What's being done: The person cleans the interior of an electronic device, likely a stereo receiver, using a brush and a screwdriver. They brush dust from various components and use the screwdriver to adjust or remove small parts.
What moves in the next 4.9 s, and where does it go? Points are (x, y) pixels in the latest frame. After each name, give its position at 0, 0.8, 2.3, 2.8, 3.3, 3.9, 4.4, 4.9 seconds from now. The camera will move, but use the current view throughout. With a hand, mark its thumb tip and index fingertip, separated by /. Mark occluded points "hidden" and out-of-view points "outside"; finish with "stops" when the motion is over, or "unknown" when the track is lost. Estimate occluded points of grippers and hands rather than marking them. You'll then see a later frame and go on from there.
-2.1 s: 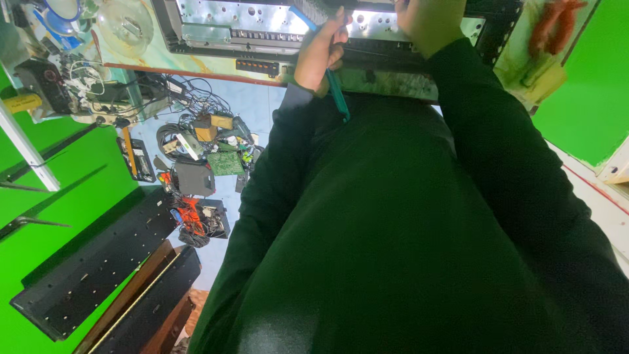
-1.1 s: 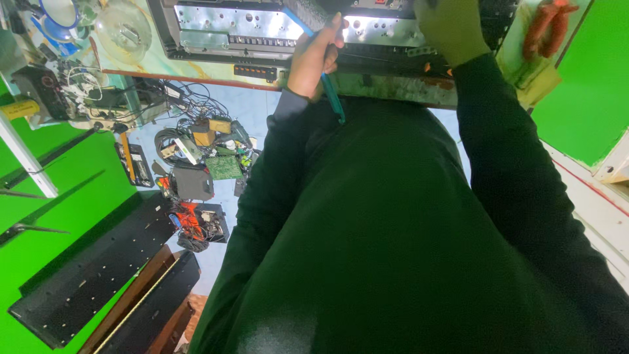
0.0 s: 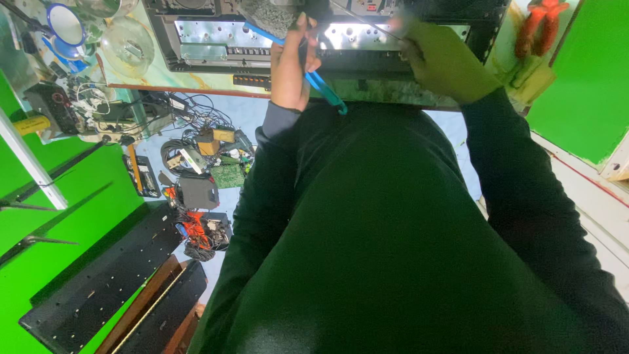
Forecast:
blue-handled brush with grey bristles: (293, 51) (323, 50) (337, 45) (326, 45) (320, 49) (316, 47) stops
orange-handled screwdriver: (393, 34) (504, 0) (453, 8) (437, 34) (418, 64) stops
left hand: (300, 26)/(310, 29) (344, 34)/(351, 40) (353, 26)/(367, 23) (339, 21)/(357, 16) (335, 34)/(338, 43) (328, 43)/(326, 30) stops
right hand: (403, 47)/(395, 30) (453, 3)/(443, 11) (422, 11)/(416, 7) outside/(418, 9) (389, 48)/(375, 63) (392, 18)/(400, 28) (383, 16)/(394, 16) (389, 12)/(394, 10)

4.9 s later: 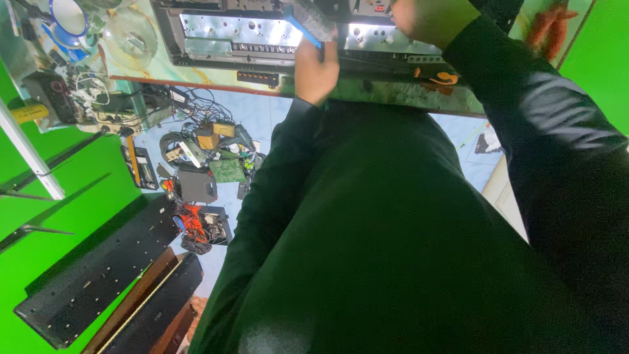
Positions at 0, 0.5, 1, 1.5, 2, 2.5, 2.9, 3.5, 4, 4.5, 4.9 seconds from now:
blue-handled brush with grey bristles: (319, 46) (318, 47) (314, 49) (328, 52) (334, 54) (331, 56) (333, 60) (328, 55) (329, 54) (327, 52) (321, 49)
small black plastic button piece: hidden hidden hidden (378, 34) (378, 37) (377, 42) (377, 47) (376, 53) (374, 58) (374, 51) (373, 46)
left hand: (331, 39)/(332, 30) (334, 32)/(333, 34) (338, 35)/(344, 30) (361, 40)/(364, 37) (371, 52)/(371, 42) (370, 52)/(374, 44) (368, 58)/(369, 46) (364, 52)/(362, 43) (365, 50)/(359, 41) (366, 49)/(361, 39) (357, 44)/(357, 38)
right hand: (396, 11)/(400, 9) (392, 15)/(393, 12) (398, 14)/(407, 16) (388, 30)/(386, 29) (384, 38)/(381, 39) (388, 47)/(380, 43) (386, 47)/(382, 49) (387, 55)/(383, 55) (382, 57)/(377, 51) (378, 63)/(373, 51) (383, 56)/(376, 44)

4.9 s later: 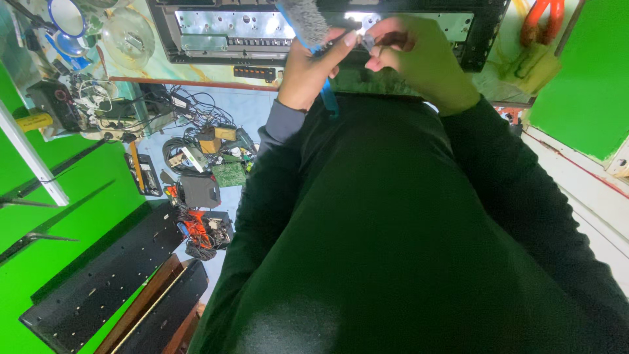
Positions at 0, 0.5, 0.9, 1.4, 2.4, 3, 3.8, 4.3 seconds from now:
blue-handled brush with grey bristles: (314, 47) (320, 52) (324, 53) (313, 47) (276, 45) (240, 65) (227, 71) (220, 63)
small black plastic button piece: (366, 41) (369, 42) (371, 46) (369, 40) (313, 46) (263, 68) (245, 77) (261, 71)
left hand: (350, 40)/(350, 35) (358, 46)/(355, 42) (363, 47)/(361, 42) (347, 38)/(347, 36) (310, 41)/(312, 35) (269, 68)/(277, 51) (256, 76)/(269, 68) (245, 55)/(256, 48)
right hand: (376, 51)/(369, 39) (382, 52)/(369, 34) (377, 50)/(366, 36) (381, 50)/(374, 37) (335, 54)/(337, 47) (295, 71)/(300, 64) (281, 80)/(289, 83) (292, 74)/(299, 79)

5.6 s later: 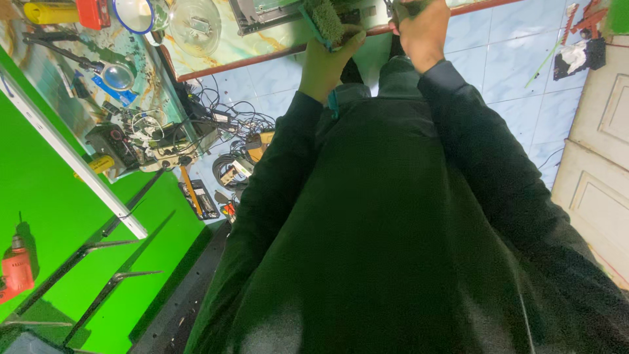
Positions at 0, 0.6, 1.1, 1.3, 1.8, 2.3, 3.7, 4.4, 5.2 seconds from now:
blue-handled brush with grey bristles: (329, 44) (334, 41) (338, 38) (338, 38) (345, 44) (322, 47) (321, 48) (315, 49) (344, 27)
left hand: (360, 39)/(360, 31) (361, 30)/(364, 34) (369, 32)/(365, 38) (370, 34)/(369, 36) (373, 34)/(368, 36) (345, 36)/(353, 34) (343, 33)/(347, 46) (340, 32)/(344, 46) (328, 14)/(352, 10)
right hand: (401, 12)/(403, 8) (387, 38)/(382, 31) (378, 44)/(379, 32) (383, 42)/(383, 25) (392, 35)/(394, 25) (398, 19)/(399, 3) (417, 12)/outside (419, 4)/outside (375, 54)/(372, 44)

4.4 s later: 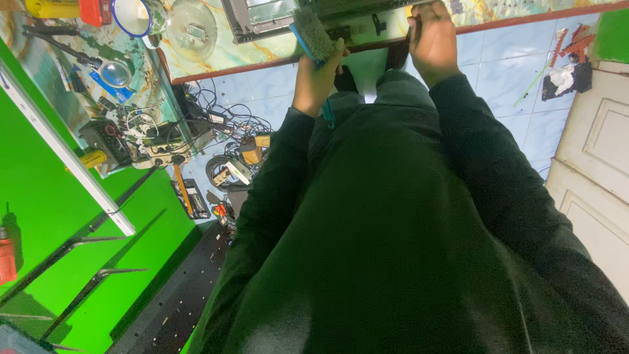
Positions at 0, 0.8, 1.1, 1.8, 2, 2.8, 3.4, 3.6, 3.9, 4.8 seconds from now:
blue-handled brush with grey bristles: (317, 59) (346, 40) (371, 35) (374, 49) (361, 58) outside outside outside stops
left hand: (342, 44)/(346, 57) (332, 27)/(354, 25) (321, 11)/(385, 22) (334, 22)/(395, 16) (326, 28)/(378, 25) outside outside outside outside outside
right hand: (419, 21)/(418, 15) (375, 67)/(372, 58) (392, 68)/(388, 56) (414, 80)/(405, 75) (412, 71)/(409, 75) outside outside outside outside outside

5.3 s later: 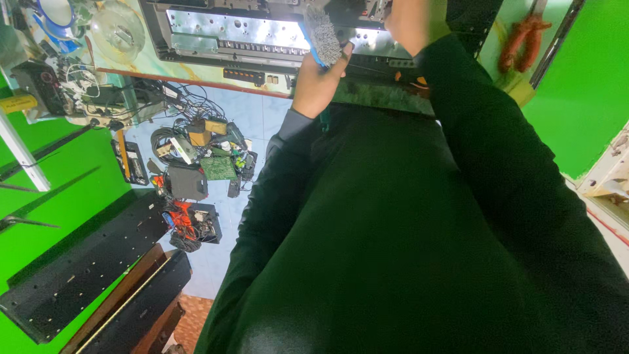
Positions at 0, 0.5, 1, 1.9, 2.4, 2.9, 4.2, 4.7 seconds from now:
blue-handled brush with grey bristles: (321, 59) (323, 61) (325, 60) (321, 62) (325, 60) (335, 54) (333, 61) (333, 61)
left hand: (350, 51)/(349, 49) (350, 54)/(346, 53) (353, 55)/(349, 58) (349, 56)/(348, 58) (352, 48)/(354, 41) (363, 45)/(366, 48) (366, 58)/(367, 48) (367, 58)/(370, 50)
right hand: (389, 11)/(392, 7) (386, 11)/(393, 5) (385, 11)/(391, 3) (387, 12)/(390, 0) (383, 32)/(390, 20) (382, 56)/(388, 42) (387, 59)/(397, 45) (385, 65)/(396, 51)

